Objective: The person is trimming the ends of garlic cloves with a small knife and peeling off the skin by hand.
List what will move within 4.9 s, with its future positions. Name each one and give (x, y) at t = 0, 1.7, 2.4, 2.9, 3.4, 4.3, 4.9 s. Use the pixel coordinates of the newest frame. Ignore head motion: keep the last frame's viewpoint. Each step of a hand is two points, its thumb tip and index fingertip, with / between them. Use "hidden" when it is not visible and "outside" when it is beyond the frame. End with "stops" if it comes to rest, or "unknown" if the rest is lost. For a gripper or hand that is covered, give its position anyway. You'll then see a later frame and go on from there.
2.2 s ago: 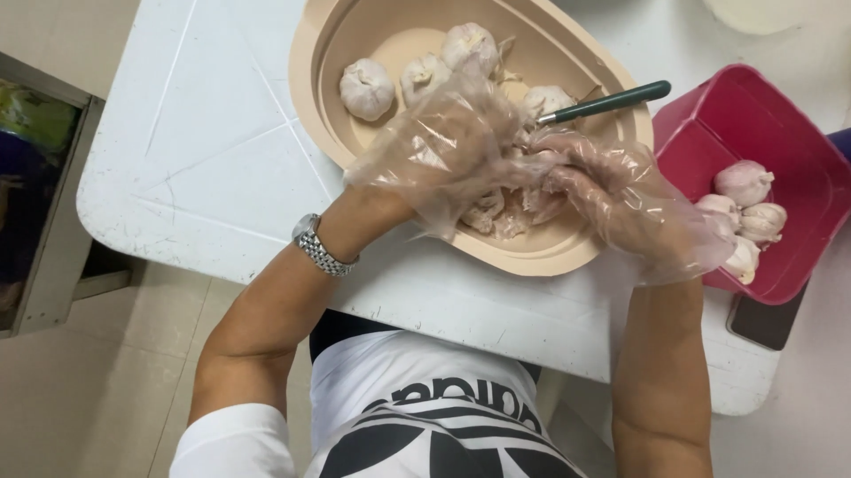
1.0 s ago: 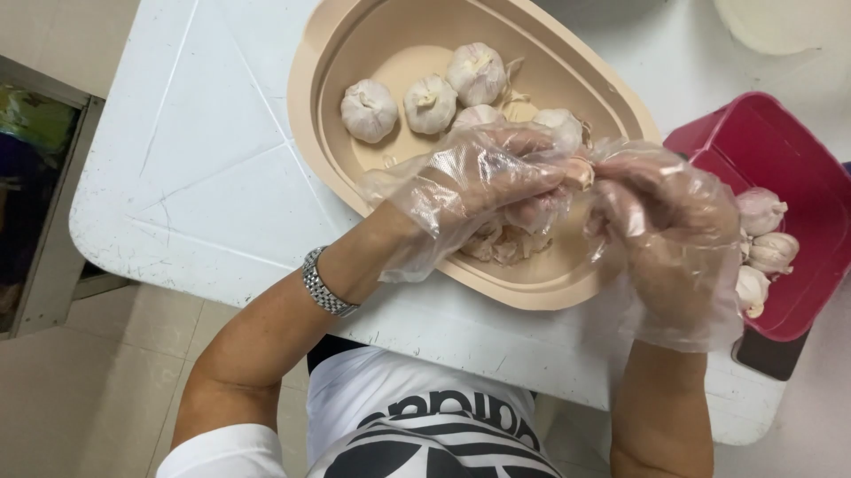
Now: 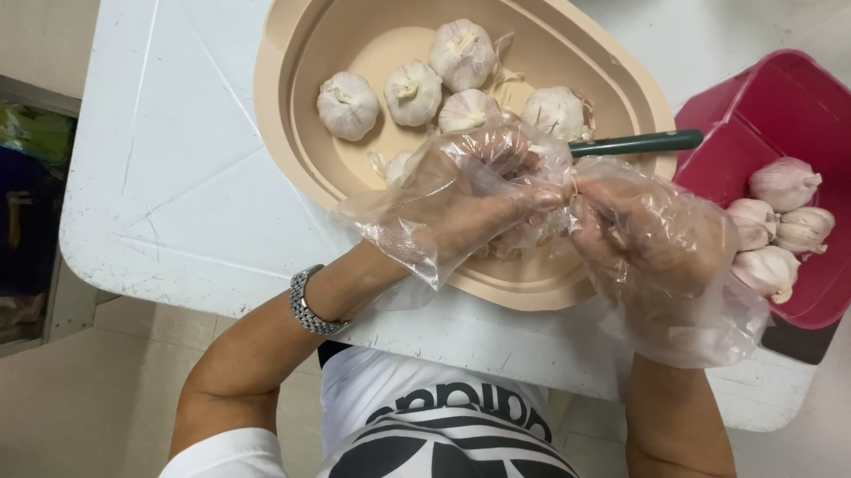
garlic clove: (570, 190) (566, 198) (556, 170) (562, 174) (572, 195) (583, 204) (568, 188)
left hand: (462, 145)/(541, 164) (558, 229)/(581, 202) (549, 174)/(572, 146) (557, 185)/(585, 146) (561, 203)/(591, 172) (572, 213)/(592, 165) (499, 211)/(571, 152)
right hand: (604, 229)/(578, 210) (658, 183)/(662, 175) (575, 201)/(576, 175) (576, 200)/(575, 180) (574, 217)/(592, 186) (611, 210)/(602, 215) (645, 197)/(639, 203)

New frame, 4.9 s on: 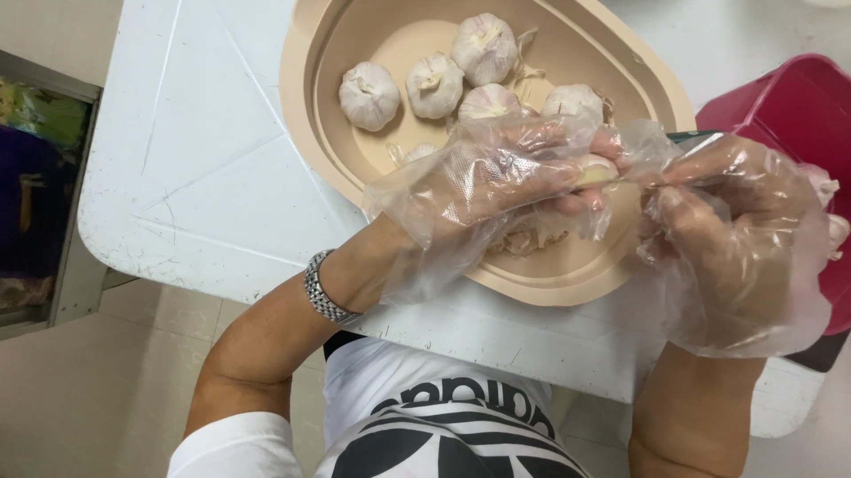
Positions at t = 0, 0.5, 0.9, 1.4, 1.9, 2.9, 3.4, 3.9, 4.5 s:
garlic clove: (596, 170) (592, 173) (593, 166) (584, 166) (603, 179) (612, 212) (603, 207) (617, 216) (598, 175)
left hand: (529, 188)/(596, 137) (541, 191)/(587, 167) (578, 211)/(573, 145) (567, 196)/(604, 149) (567, 208)/(615, 147) (554, 226)/(602, 201) (549, 210)/(612, 184) (529, 198)/(608, 185) (520, 185)/(574, 175)
right hand: (666, 188)/(659, 194) (623, 206)/(635, 177) (616, 198)/(629, 158) (638, 182)/(630, 169) (648, 215)/(716, 198) (649, 206)/(648, 190) (628, 244)/(611, 230) (632, 234)/(630, 215) (640, 205)/(641, 189)

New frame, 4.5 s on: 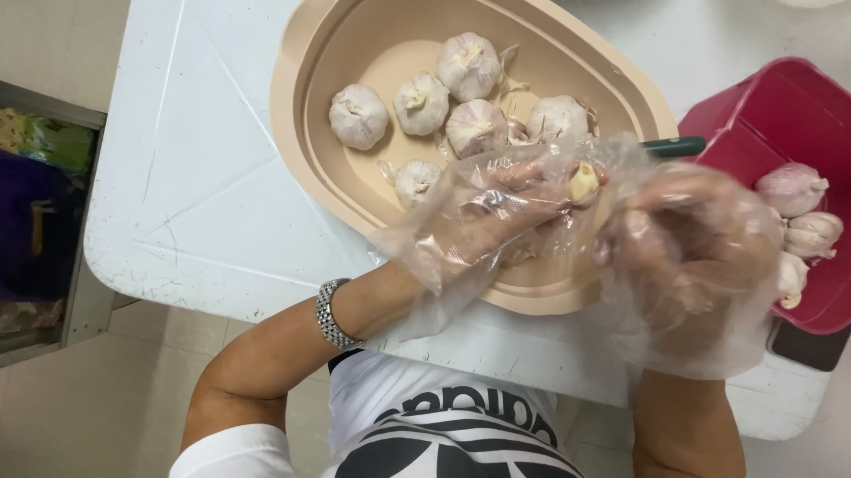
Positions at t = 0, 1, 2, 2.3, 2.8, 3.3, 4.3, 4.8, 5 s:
garlic clove: (582, 183) (571, 183) (581, 187) (568, 195) (550, 173) (554, 171) (559, 207) (567, 192) (573, 199)
left hand: (506, 196)/(560, 183) (514, 182)/(556, 181) (578, 212)/(590, 169) (561, 207)/(573, 172) (557, 185)/(534, 156) (557, 188)/(543, 138) (554, 215)/(548, 181) (547, 208)/(571, 186) (555, 208)/(577, 189)
right hand: (618, 213)/(617, 198) (562, 193)/(587, 171) (596, 194)/(605, 177) (594, 207)/(592, 188) (587, 188)/(582, 176) (579, 196)/(578, 185) (573, 215)/(578, 201) (591, 202)/(592, 206) (579, 207)/(577, 204)

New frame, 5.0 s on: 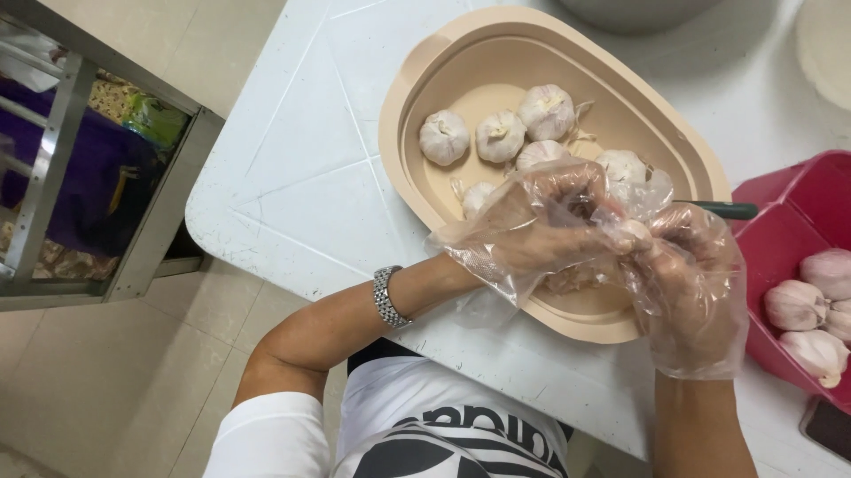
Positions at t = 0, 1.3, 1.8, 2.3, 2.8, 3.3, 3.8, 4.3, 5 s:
garlic clove: (632, 235) (638, 236) (620, 225) (623, 187) (631, 217) (624, 219) (626, 236) (637, 237) (627, 225)
left hand: (612, 241)/(633, 230) (625, 238)/(649, 222) (629, 228)/(645, 203) (604, 204)/(629, 172) (625, 227)/(638, 195) (626, 232)/(623, 199) (621, 236)/(622, 221) (631, 240)/(644, 220) (602, 237)/(628, 203)
right hand: (640, 240)/(637, 238) (691, 256)/(683, 223) (656, 300)/(671, 279) (681, 267)/(683, 257) (665, 255)/(650, 233) (629, 244)/(644, 223) (672, 273)/(660, 243) (677, 243)/(684, 236) (636, 242)/(649, 219)

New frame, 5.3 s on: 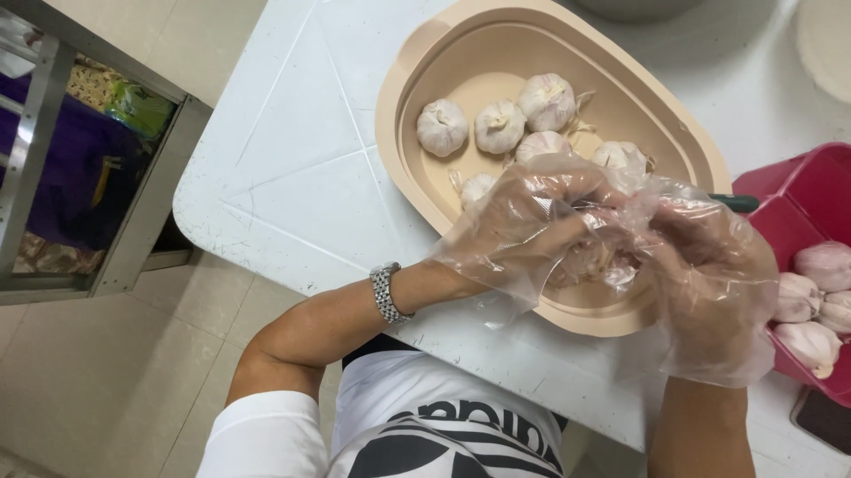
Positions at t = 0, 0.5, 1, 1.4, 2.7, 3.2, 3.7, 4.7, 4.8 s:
garlic clove: (620, 219) (641, 211) (635, 202) (636, 200) (642, 226) (622, 232) (644, 242) (635, 195) (629, 185)
left hand: (570, 265)/(600, 197) (627, 195)/(627, 146) (625, 213)/(649, 194) (595, 270)/(633, 201) (627, 228)/(640, 201) (582, 250)/(596, 217) (609, 229)/(635, 205) (631, 209)/(643, 170) (626, 203)/(641, 166)
right hand: (645, 240)/(657, 216) (640, 220)/(649, 201) (651, 221)/(658, 213) (673, 223)/(653, 208) (645, 244)/(669, 225) (642, 237)/(651, 222) (634, 255)/(661, 232) (647, 267)/(654, 237) (623, 254)/(650, 221)

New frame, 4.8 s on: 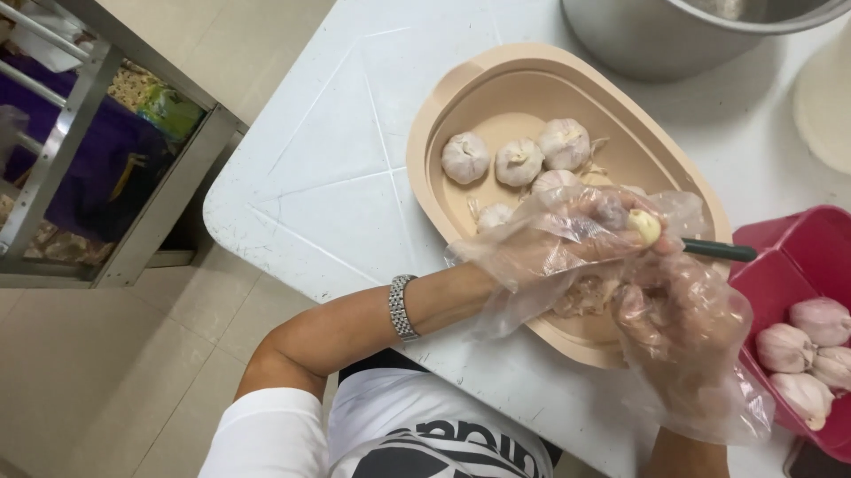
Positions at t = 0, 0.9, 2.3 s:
garlic clove: (644, 226) (654, 286) (658, 287)
left hand: (641, 242)/(655, 210) (643, 288)/(665, 281) (640, 281)/(676, 289)
right hand: (629, 292)/(659, 262) (724, 292)/(721, 283) (668, 314)/(678, 300)

